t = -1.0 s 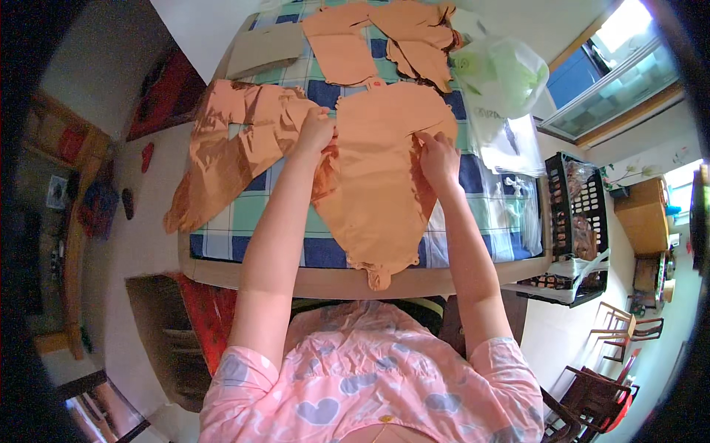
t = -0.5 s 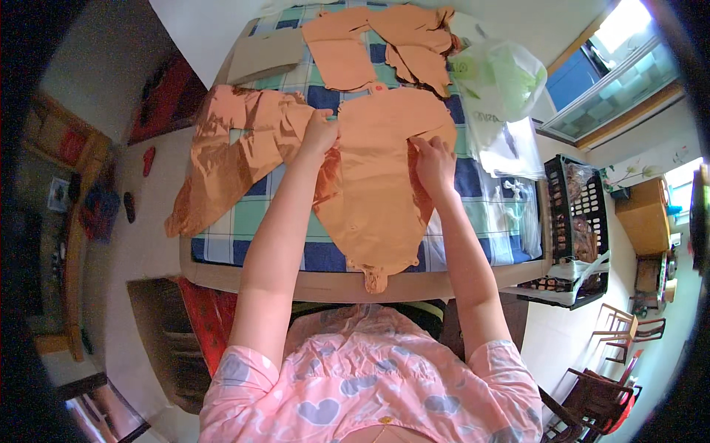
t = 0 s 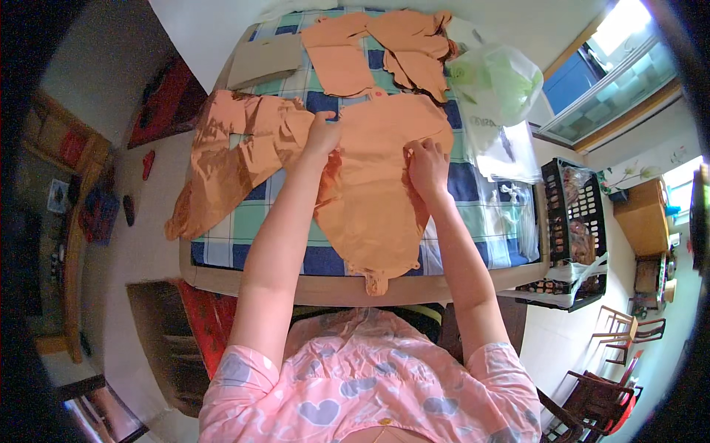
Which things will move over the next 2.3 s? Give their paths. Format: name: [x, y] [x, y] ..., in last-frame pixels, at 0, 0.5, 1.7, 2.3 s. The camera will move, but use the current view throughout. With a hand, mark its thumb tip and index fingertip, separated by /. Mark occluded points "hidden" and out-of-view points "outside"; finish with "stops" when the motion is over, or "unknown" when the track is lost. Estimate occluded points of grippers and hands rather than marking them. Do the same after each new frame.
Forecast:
left hand: [340, 122]/[332, 113] [321, 205]/[321, 191] [351, 197]/[356, 182] [334, 247]/[334, 242]
right hand: [411, 156]/[412, 150] [424, 212]/[426, 219] [441, 183]/[444, 177] [419, 244]/[423, 249]

